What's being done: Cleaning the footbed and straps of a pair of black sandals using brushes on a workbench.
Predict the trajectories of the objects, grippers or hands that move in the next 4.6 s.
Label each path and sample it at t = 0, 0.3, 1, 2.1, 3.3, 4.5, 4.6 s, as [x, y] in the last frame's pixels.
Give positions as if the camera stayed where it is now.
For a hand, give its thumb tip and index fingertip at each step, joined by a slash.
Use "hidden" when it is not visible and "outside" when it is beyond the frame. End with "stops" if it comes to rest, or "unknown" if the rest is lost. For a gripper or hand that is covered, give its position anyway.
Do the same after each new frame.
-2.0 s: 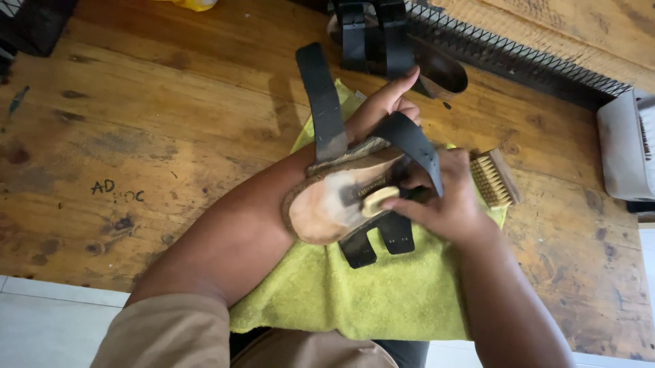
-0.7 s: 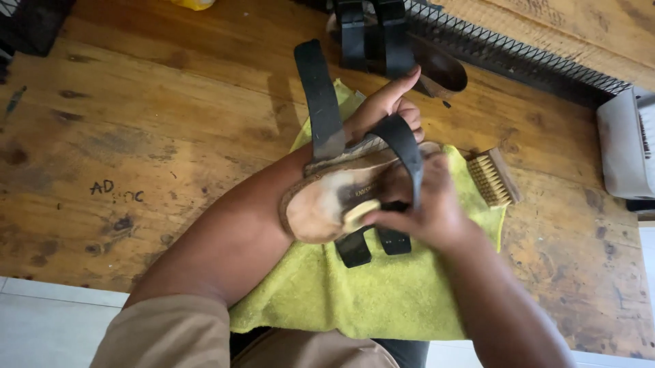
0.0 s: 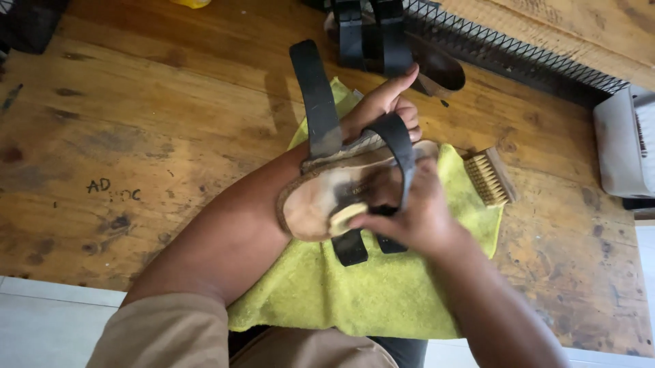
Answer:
small cream-headed brush with black handle: [351, 216] [347, 216] [356, 208] [383, 199] [371, 199] [343, 223] [354, 217]
right hand: [351, 225]/[367, 204] [347, 226]/[376, 208] [358, 218]/[374, 180] [380, 206]/[401, 186] [363, 208]/[391, 191] [343, 232]/[361, 206] [346, 220]/[374, 208]

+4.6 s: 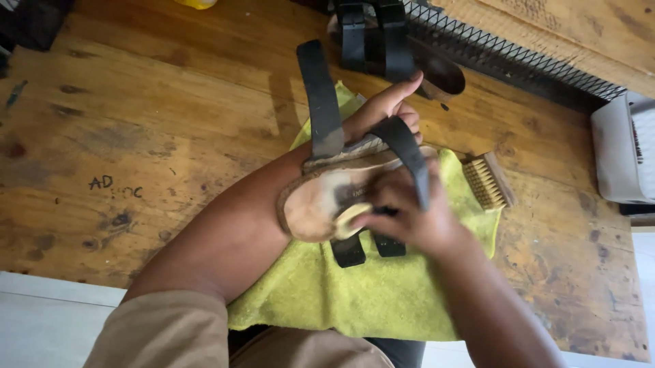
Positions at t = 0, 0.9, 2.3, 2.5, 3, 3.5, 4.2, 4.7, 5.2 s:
small cream-headed brush with black handle: [355, 218] [380, 197] [381, 200] [339, 226] [368, 207] [372, 201] [385, 195] [345, 222] [358, 215]
right hand: [347, 221]/[375, 209] [374, 206]/[401, 189] [379, 205]/[403, 197] [335, 230]/[368, 218] [362, 208]/[387, 200] [370, 205]/[395, 195] [386, 198]/[410, 187] [337, 228]/[374, 211] [348, 218]/[379, 205]

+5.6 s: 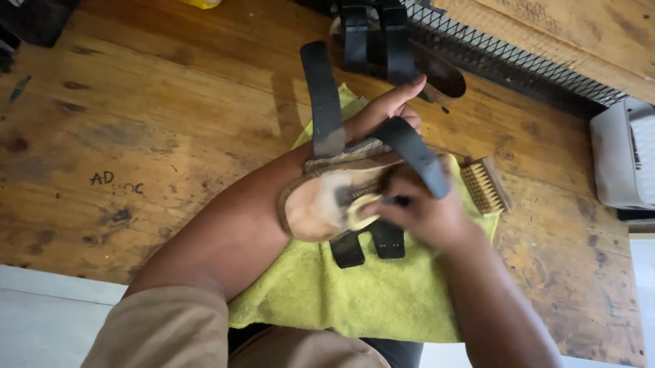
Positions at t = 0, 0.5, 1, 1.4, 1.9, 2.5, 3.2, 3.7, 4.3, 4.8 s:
small cream-headed brush with black handle: [366, 210] [372, 204] [341, 229] [346, 226] [385, 201] [341, 230] [352, 223] [357, 220] [378, 204] [345, 228]
right hand: [357, 209]/[387, 199] [367, 210]/[396, 198] [334, 233]/[365, 220] [339, 232]/[365, 222] [384, 201]/[405, 198] [336, 232]/[367, 217] [348, 226]/[375, 211] [347, 220]/[376, 208] [376, 206]/[402, 195] [340, 230]/[370, 217]

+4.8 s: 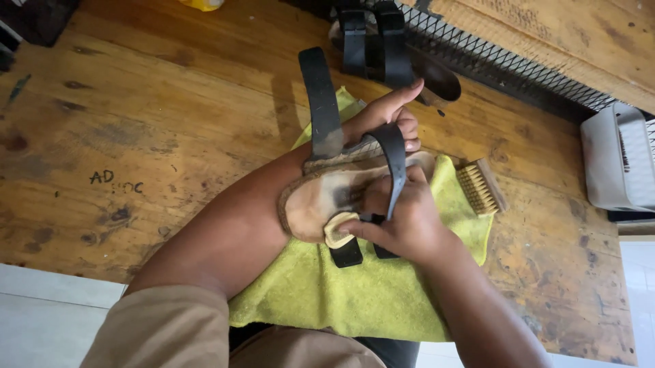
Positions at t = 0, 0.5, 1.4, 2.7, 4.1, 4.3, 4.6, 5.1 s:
small cream-headed brush with black handle: [343, 228] [354, 220] [360, 220] [393, 204] [439, 228] [433, 223] [443, 224] [443, 224]
wooden block scrub brush: [481, 187] [481, 187] [481, 187] [481, 187] [481, 187] [481, 187] [485, 176] [489, 168]
right hand: [338, 229]/[367, 217] [348, 223]/[375, 209] [365, 220]/[356, 205] [394, 216]/[404, 204] [453, 210]/[448, 224] [433, 211]/[431, 214] [462, 195]/[480, 168] [474, 182]/[496, 147]

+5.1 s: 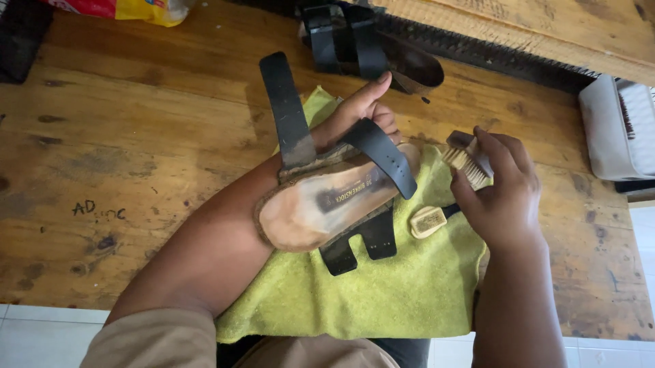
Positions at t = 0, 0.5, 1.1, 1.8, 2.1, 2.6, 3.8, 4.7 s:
wooden block scrub brush: [469, 158] [476, 167] [424, 203] [395, 205] [389, 189] [360, 212] [370, 214] [406, 187]
left hand: [390, 75]/[363, 126] [379, 66]/[360, 123] [377, 66]/[361, 121] [382, 65]/[360, 121] stops
right hand: [461, 170]/[481, 132] [462, 174]/[484, 151] [413, 203]/[419, 203] [385, 201]/[386, 192] [392, 190]/[388, 196] [339, 245]/[338, 212] [376, 210]/[358, 212] [413, 184]/[405, 193]

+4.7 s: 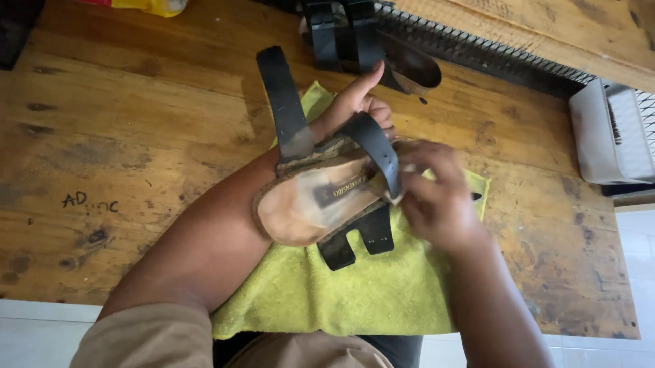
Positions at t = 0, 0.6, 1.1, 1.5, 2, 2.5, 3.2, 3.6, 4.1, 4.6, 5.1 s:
small cream-headed brush with black handle: [476, 196] [476, 196] [476, 196] [476, 196] [476, 196] [476, 196] [476, 196] [427, 207] [352, 214] [336, 201] [349, 199]
wooden block scrub brush: [404, 184] [450, 140] [438, 155] [406, 178] [399, 177] [437, 152] [468, 156] [462, 159] stops
left hand: [384, 64]/[359, 120] [383, 63]/[359, 117] [383, 63]/[359, 117] [382, 64]/[361, 118] [383, 64]/[357, 117] [383, 62]/[358, 118] [382, 64]/[358, 118] [381, 64]/[358, 117] [384, 65]/[358, 117] [385, 65]/[359, 107] [386, 82]/[393, 57]
right hand: [410, 182]/[402, 190] [468, 150]/[446, 131] [444, 159]/[423, 166] [404, 179]/[387, 184] [385, 179]/[381, 177] [444, 144]/[436, 156] [468, 160]/[481, 140] [448, 217]/[431, 196] [381, 214]/[368, 197] [372, 204]/[358, 179] [377, 181]/[388, 190]

